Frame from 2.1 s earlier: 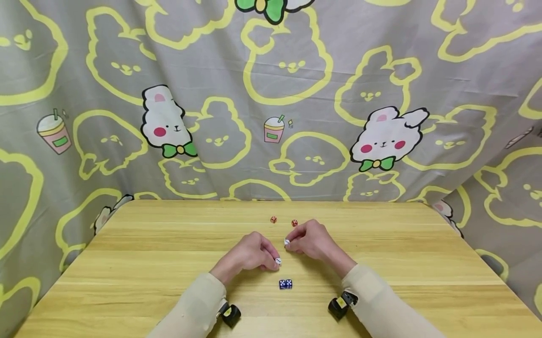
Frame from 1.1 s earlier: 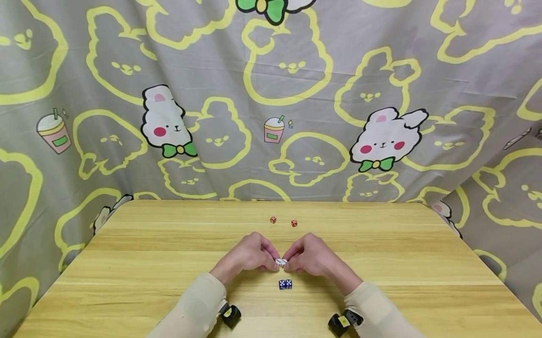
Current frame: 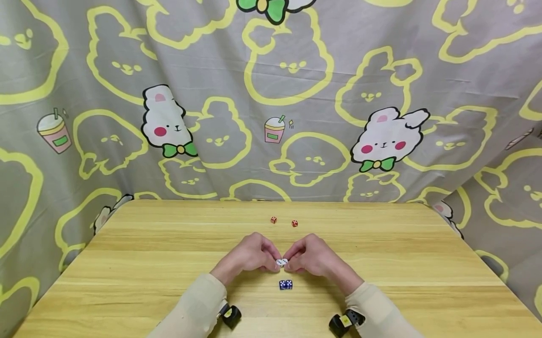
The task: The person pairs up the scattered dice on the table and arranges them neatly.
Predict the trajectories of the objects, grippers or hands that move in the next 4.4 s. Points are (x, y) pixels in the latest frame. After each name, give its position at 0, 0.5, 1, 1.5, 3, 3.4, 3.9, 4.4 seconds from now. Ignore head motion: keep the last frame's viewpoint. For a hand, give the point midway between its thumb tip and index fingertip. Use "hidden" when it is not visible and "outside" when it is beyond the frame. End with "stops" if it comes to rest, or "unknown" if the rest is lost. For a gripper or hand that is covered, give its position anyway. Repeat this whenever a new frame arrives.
left hand: (280, 270) (279, 269) (279, 267) (278, 267) (270, 225) (270, 220) (274, 220) (275, 221)

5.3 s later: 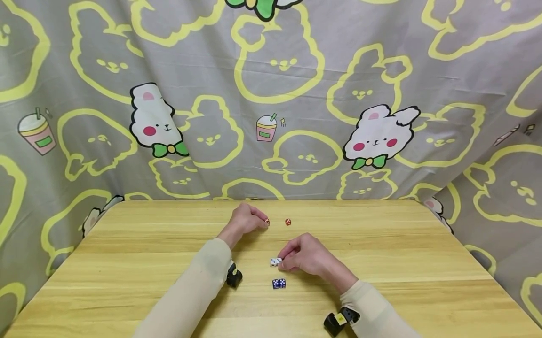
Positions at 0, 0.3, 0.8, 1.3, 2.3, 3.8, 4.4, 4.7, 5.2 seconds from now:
red die: (267, 222) (267, 227) (270, 236) (271, 241) (271, 245) stops
left hand: (268, 225) (267, 231) (270, 241) (271, 245) (271, 250) stops
right hand: (279, 266) (279, 267) (279, 266) (279, 267) (279, 267) (286, 243) (292, 227) stops

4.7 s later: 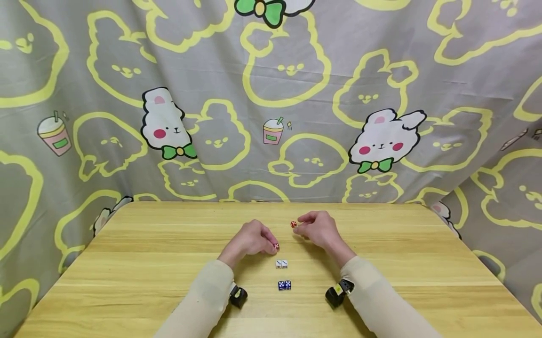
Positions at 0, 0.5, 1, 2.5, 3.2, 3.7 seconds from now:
red die: (293, 224) (293, 224) (292, 223) (290, 231) (287, 241) (286, 246)
right hand: (296, 227) (295, 227) (294, 227) (291, 235) (288, 245) (286, 249)

